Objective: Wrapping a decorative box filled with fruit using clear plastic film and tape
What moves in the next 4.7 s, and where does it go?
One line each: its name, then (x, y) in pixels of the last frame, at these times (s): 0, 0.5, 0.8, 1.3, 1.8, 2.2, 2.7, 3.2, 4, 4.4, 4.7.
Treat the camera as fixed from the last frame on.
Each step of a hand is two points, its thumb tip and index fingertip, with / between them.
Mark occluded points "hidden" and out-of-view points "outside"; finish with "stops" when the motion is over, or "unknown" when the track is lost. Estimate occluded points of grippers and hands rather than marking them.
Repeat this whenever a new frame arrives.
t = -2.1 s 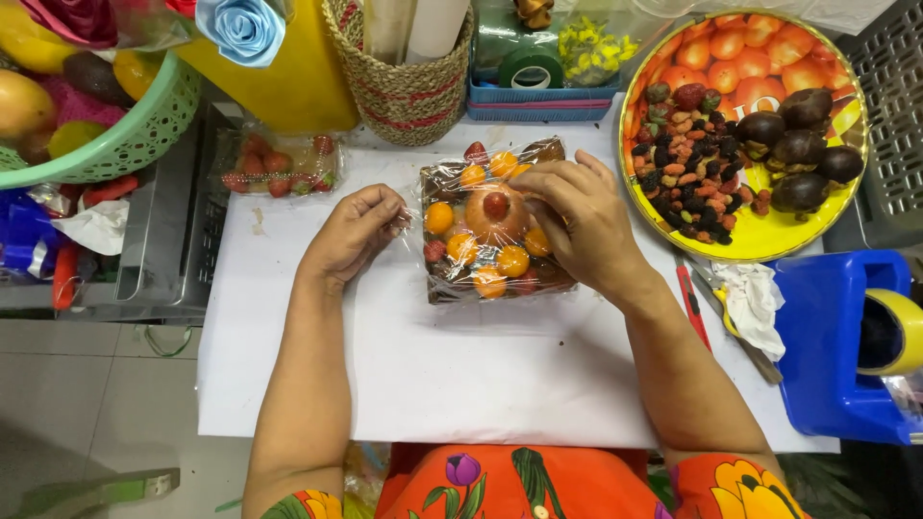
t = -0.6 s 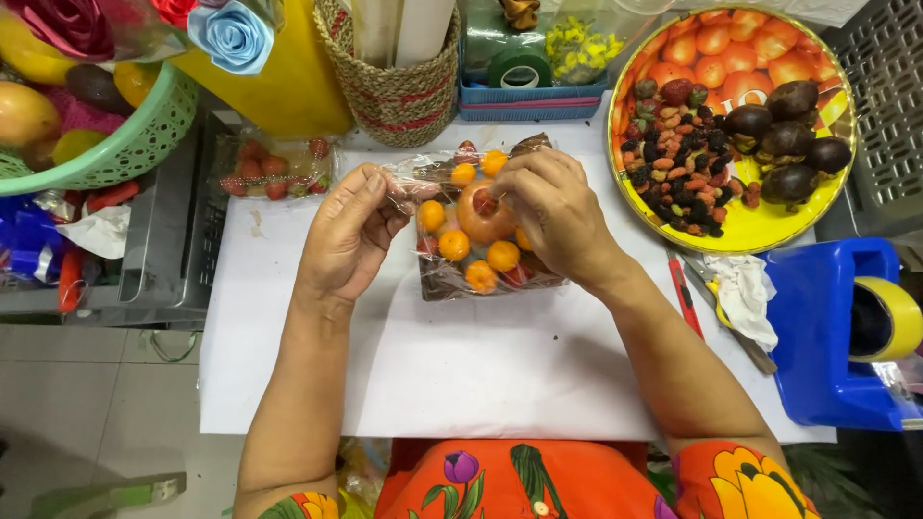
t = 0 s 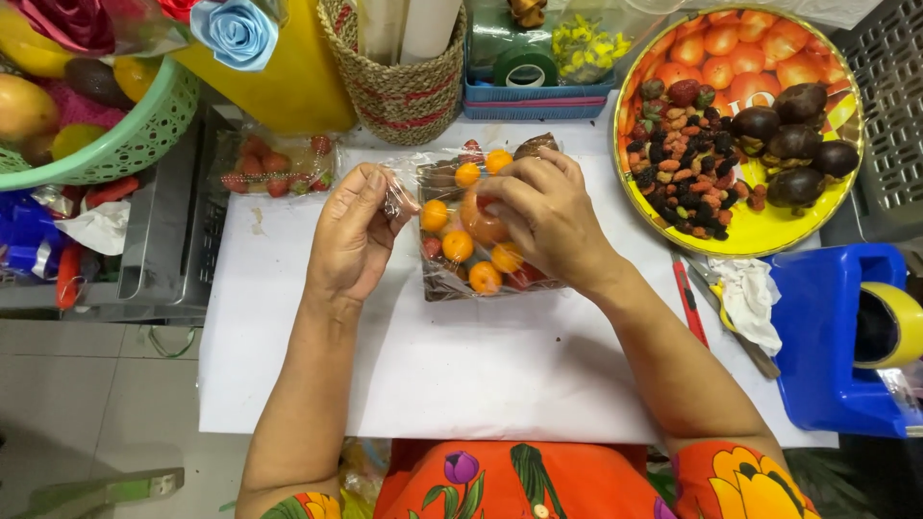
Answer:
left hand: (375, 175)/(390, 183) (368, 180)/(383, 188) (388, 203)/(387, 194) (402, 215)/(400, 209) (413, 217)/(413, 213) (415, 217)/(416, 215) (417, 217)/(412, 207) (417, 218)/(413, 207) (418, 220)/(407, 205) (412, 223)/(409, 219) (409, 227)/(412, 226)
right hand: (490, 204)/(479, 191) (478, 206)/(484, 194) (474, 207)/(480, 192) (474, 209)/(480, 195) (481, 216)/(477, 182) (481, 215)/(479, 189) (484, 215)/(481, 194) (430, 211)/(421, 206) (422, 200)/(419, 208) stops

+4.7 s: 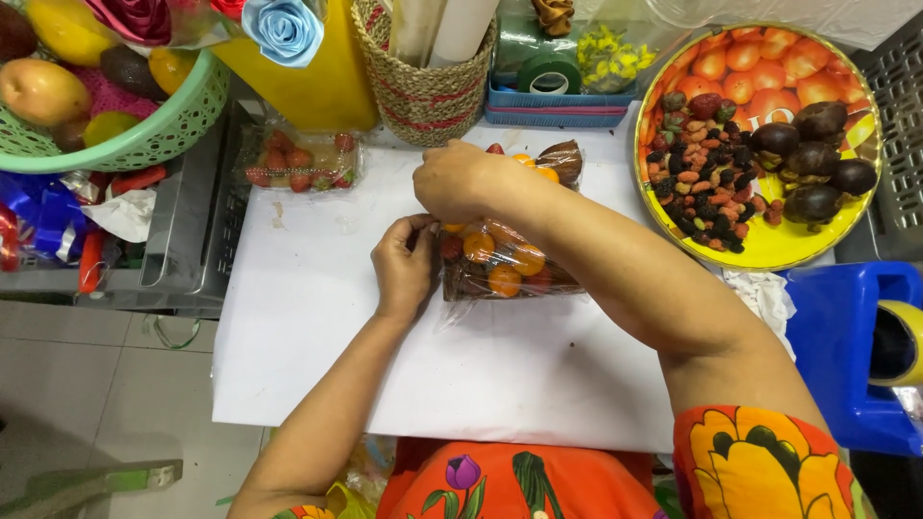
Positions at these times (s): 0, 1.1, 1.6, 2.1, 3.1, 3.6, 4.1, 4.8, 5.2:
strip of clear tape: hidden hidden hidden (917, 398) (922, 396) outside outside (919, 414) (917, 417)
right hand: (451, 203)/(447, 205) (548, 199)/(549, 169) outside outside outside outside outside outside outside

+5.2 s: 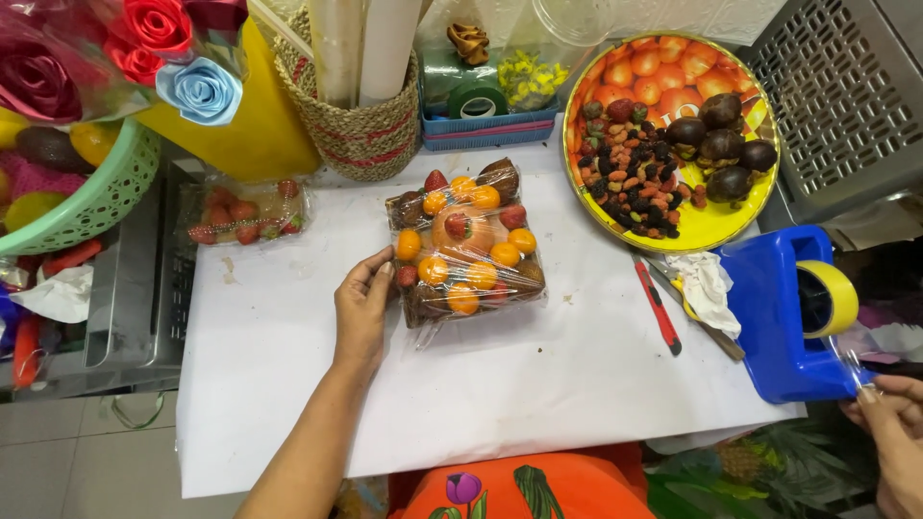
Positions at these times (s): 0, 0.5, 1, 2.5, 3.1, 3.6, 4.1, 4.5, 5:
strip of clear tape: (852, 366) (850, 366) (857, 365) (857, 367) (857, 367) (857, 366) (863, 354) (641, 277) (481, 262)
right hand: (866, 388)/(880, 380) (862, 386)/(883, 379) (870, 388)/(882, 380) (870, 391)/(888, 380) (867, 394)/(886, 380) (861, 395)/(890, 383) (849, 356)/(875, 351) (661, 277)/(666, 278) (497, 258)/(485, 260)

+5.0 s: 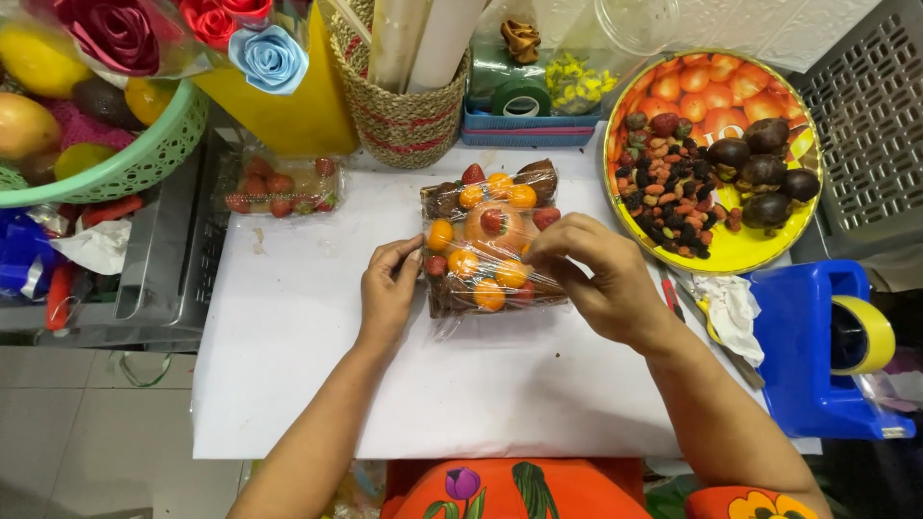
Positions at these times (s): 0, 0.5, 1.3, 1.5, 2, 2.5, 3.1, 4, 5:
left hand: (416, 254)/(420, 236) (417, 250)/(425, 236) (407, 246)/(419, 260) (404, 248)/(419, 258) (404, 245)/(419, 246) (404, 247)/(417, 247) (398, 243)/(414, 254) (412, 251)/(425, 256) (425, 244)/(429, 254)
right hand: (538, 259)/(527, 260) (440, 218)/(405, 203) (404, 235)/(368, 233) (404, 240)/(369, 232) (426, 217)/(401, 224) (414, 233)/(424, 234) (420, 224)/(428, 236) (431, 221)/(428, 231) (423, 226)/(428, 233)

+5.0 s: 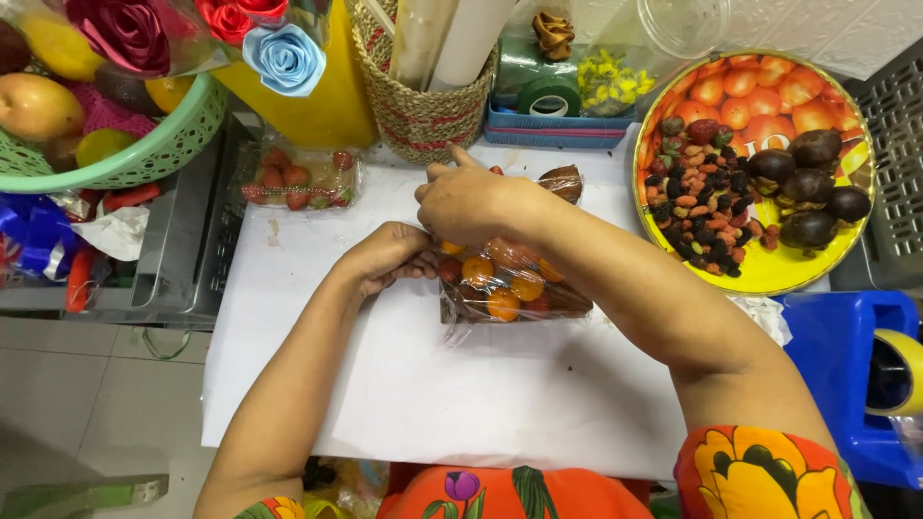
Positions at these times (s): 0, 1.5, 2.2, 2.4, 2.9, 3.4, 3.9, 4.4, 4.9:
left hand: (441, 243)/(445, 253) (434, 248)/(447, 246) (428, 246)/(443, 258) (428, 244)/(444, 257) (423, 238)/(440, 235) (427, 241)/(443, 236) (432, 247)/(443, 238) stops
right hand: (441, 227)/(445, 233) (432, 228)/(442, 228) (431, 231)/(437, 230) (427, 227)/(422, 217) (575, 161)/(559, 141) (612, 181)/(588, 166) (607, 188)/(579, 173) (606, 191)/(586, 173) (610, 198)/(583, 169)

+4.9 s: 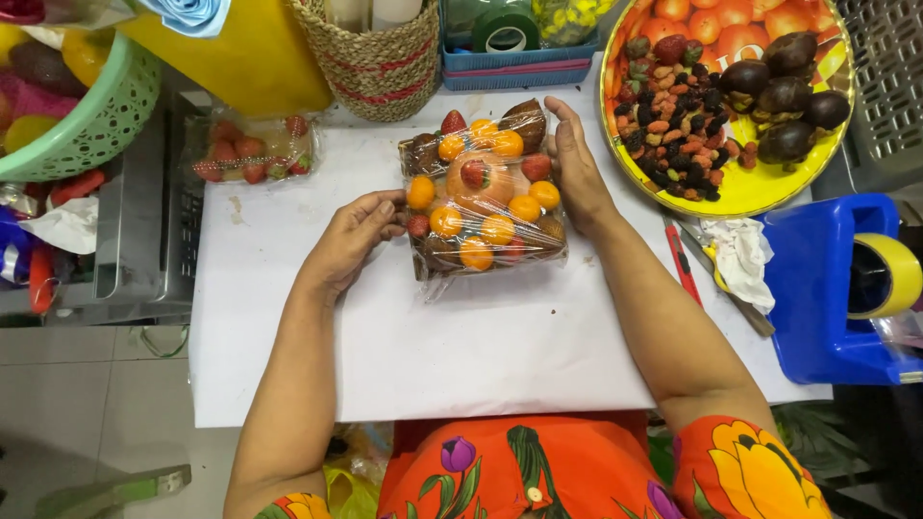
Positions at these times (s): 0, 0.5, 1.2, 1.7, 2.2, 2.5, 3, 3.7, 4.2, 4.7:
left hand: (392, 201)/(409, 192) (394, 207)/(408, 193) (381, 192)/(416, 197) (340, 162)/(399, 156) (333, 182)/(381, 181) (344, 232)/(402, 225) (311, 197)/(362, 186) (421, 169)/(409, 133) (472, 164)/(469, 141) (474, 168)/(470, 140)
right hand: (566, 122)/(539, 98) (568, 126)/(544, 105) (565, 135)/(553, 100) (582, 167)/(582, 136) (601, 153)/(588, 128) (600, 156)/(581, 130) (606, 173)/(571, 156) (576, 163)/(565, 159) (528, 151)/(528, 159) (518, 161)/(518, 157)

